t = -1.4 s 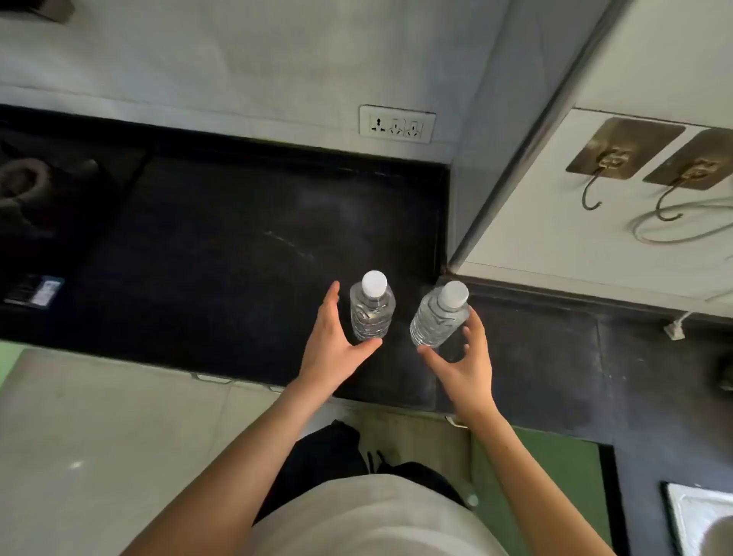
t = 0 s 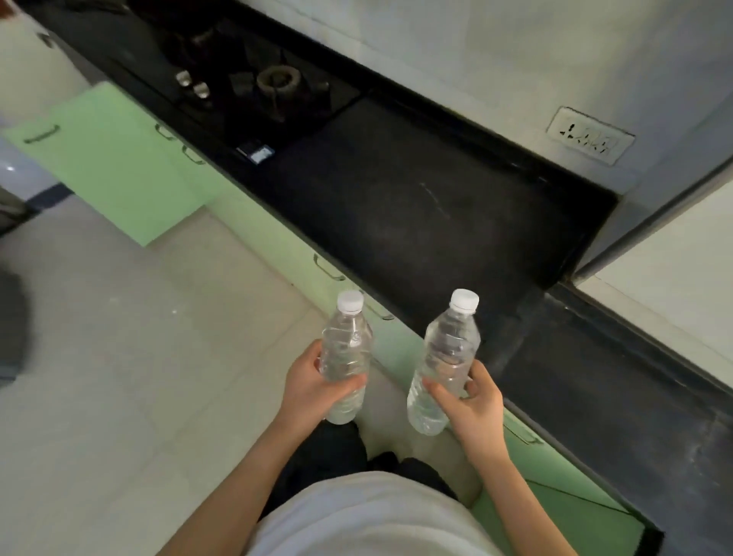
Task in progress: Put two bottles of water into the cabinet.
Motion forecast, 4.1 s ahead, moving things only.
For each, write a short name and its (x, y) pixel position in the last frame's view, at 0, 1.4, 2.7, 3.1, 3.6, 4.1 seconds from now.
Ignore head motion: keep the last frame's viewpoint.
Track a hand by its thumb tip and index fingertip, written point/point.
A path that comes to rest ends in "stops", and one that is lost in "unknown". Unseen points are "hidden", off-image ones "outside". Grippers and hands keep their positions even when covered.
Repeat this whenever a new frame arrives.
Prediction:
clear water bottle with white cap: (346, 359) outside outside outside outside outside
clear water bottle with white cap: (444, 362) outside outside outside outside outside
left hand: (365, 382)/(349, 354) outside outside outside outside outside
right hand: (426, 384)/(442, 362) outside outside outside outside outside

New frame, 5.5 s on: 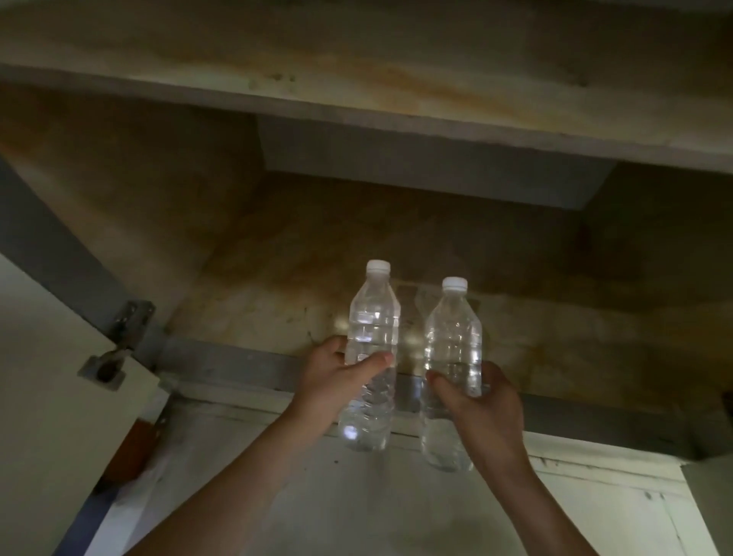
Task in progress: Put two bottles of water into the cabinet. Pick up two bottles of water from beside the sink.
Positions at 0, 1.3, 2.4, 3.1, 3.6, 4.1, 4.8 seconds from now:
clear water bottle with white cap: (371, 355) (365, 353) (374, 309) (374, 307) stops
clear water bottle with white cap: (451, 373) (436, 371) (428, 341) (415, 312) stops
left hand: (390, 359)/(375, 353) (363, 385)/(359, 354) (375, 327)/(373, 306) (374, 326)/(371, 303) (361, 395)/(352, 367) unknown
right hand: (432, 377)/(447, 370) (441, 388)/(455, 362) (434, 355)/(452, 333) (416, 315)/(438, 302) (422, 404)/(436, 378) unknown

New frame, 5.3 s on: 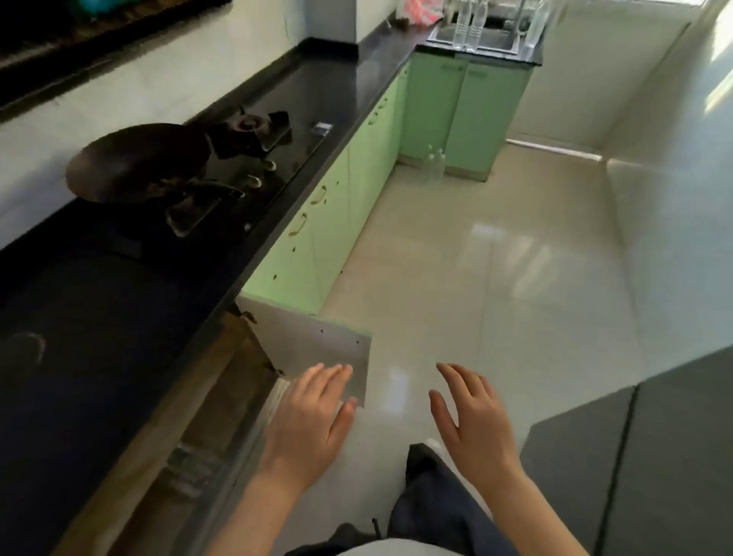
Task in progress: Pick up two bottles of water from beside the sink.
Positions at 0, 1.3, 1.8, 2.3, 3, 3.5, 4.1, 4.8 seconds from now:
clear water bottle with green-marked cap: (463, 23) (463, 23) (463, 23) (463, 23) (463, 23) (463, 23) (460, 17) (448, 12)
clear water bottle with green-marked cap: (478, 25) (478, 25) (478, 25) (478, 25) (478, 25) (478, 25) (474, 27) (460, 11)
left hand: (353, 394)/(349, 376) (532, 117)/(526, 119) (526, 82)/(520, 86) (509, 43)/(502, 50) (475, 15)/(471, 20) (467, 27)/(450, 22) (468, 21)/(460, 19) (453, 15)/(449, 12)
right hand: (435, 390)/(439, 370) (571, 125)/(570, 128) (556, 83)/(554, 87) (528, 43)/(527, 46) (495, 18)/(495, 22) (475, 26)/(481, 21) (471, 31)/(473, 27) (461, 14)/(459, 10)

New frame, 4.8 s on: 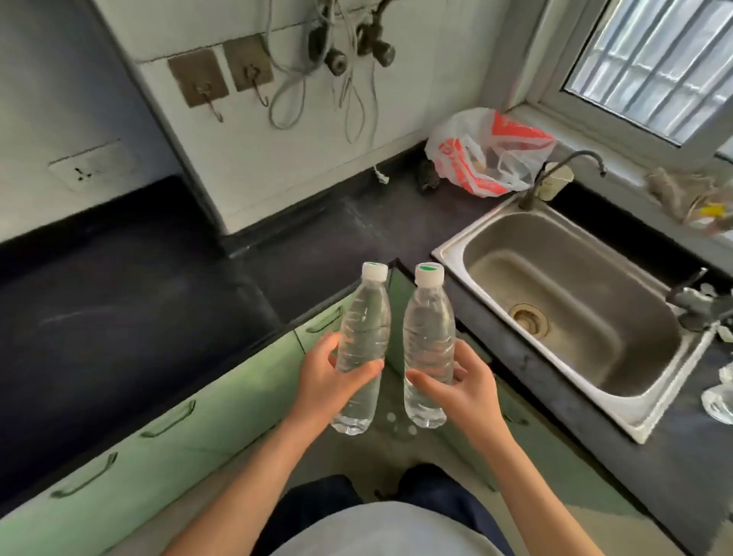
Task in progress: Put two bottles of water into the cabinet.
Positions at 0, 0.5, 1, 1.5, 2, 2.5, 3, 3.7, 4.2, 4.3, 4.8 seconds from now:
clear water bottle with green-marked cap: (362, 350) (218, 554) outside hidden hidden hidden hidden hidden hidden hidden outside
clear water bottle with green-marked cap: (428, 346) (292, 442) outside hidden hidden hidden hidden hidden hidden outside outside
left hand: (380, 365)/(368, 351) (256, 534)/(237, 543) outside unknown
right hand: (410, 377)/(425, 348) (298, 493)/(295, 461) outside unknown

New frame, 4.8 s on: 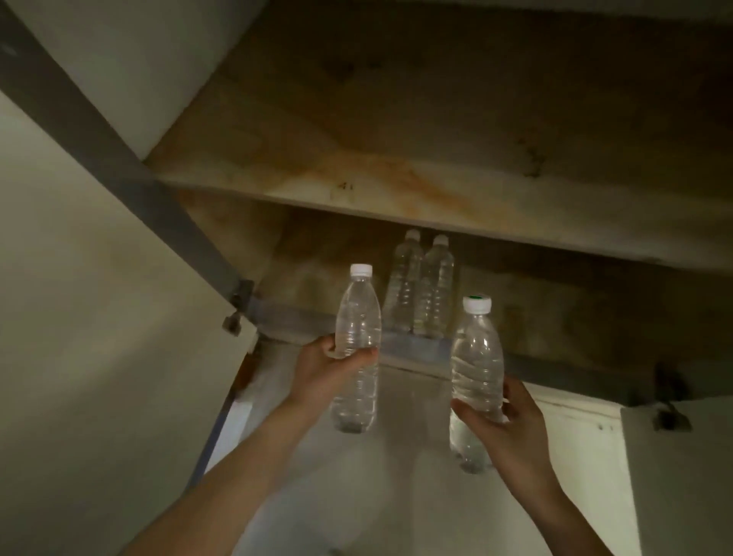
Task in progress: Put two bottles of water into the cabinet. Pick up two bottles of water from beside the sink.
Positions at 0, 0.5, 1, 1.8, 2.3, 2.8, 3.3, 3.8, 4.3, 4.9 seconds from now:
clear water bottle with green-marked cap: (357, 349) (363, 318) (364, 319) (372, 287) stops
clear water bottle with green-marked cap: (475, 383) (463, 344) (466, 335) (465, 304) (467, 295) (467, 296) (488, 306) stops
left hand: (375, 354)/(365, 350) (380, 315)/(371, 318) (376, 337)/(359, 312) (384, 310)/(364, 280) (385, 306)/(366, 276) (377, 310)/(363, 282) (378, 334)/(373, 314) (394, 502)/(374, 438) unknown
right hand: (453, 407)/(473, 377) (445, 345)/(454, 352) (450, 346)/(470, 337) (457, 325)/(464, 305) (455, 314)/(473, 290) (453, 323)/(473, 302) (452, 356)/(468, 333) (546, 488)/(542, 437) unknown

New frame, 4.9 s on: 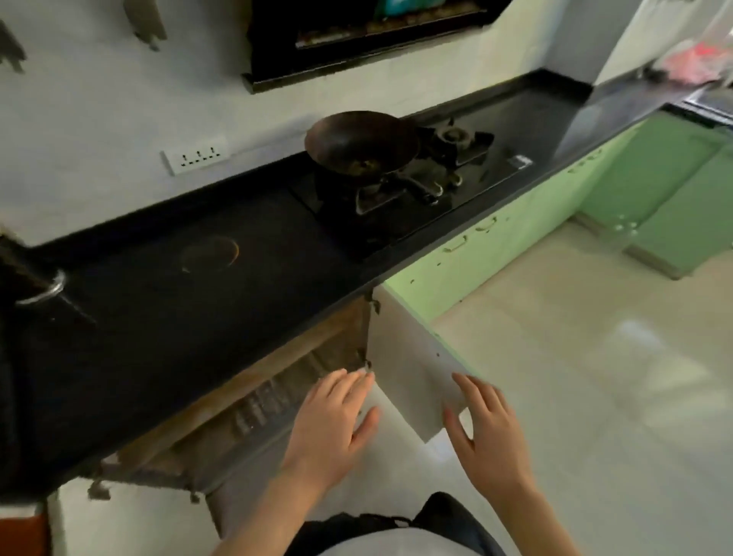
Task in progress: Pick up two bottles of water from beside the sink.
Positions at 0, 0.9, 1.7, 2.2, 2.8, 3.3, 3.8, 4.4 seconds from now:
left hand: (377, 401)/(374, 382) outside/(719, 318) outside outside outside outside outside outside
right hand: (447, 406)/(454, 381) outside outside outside outside outside outside outside

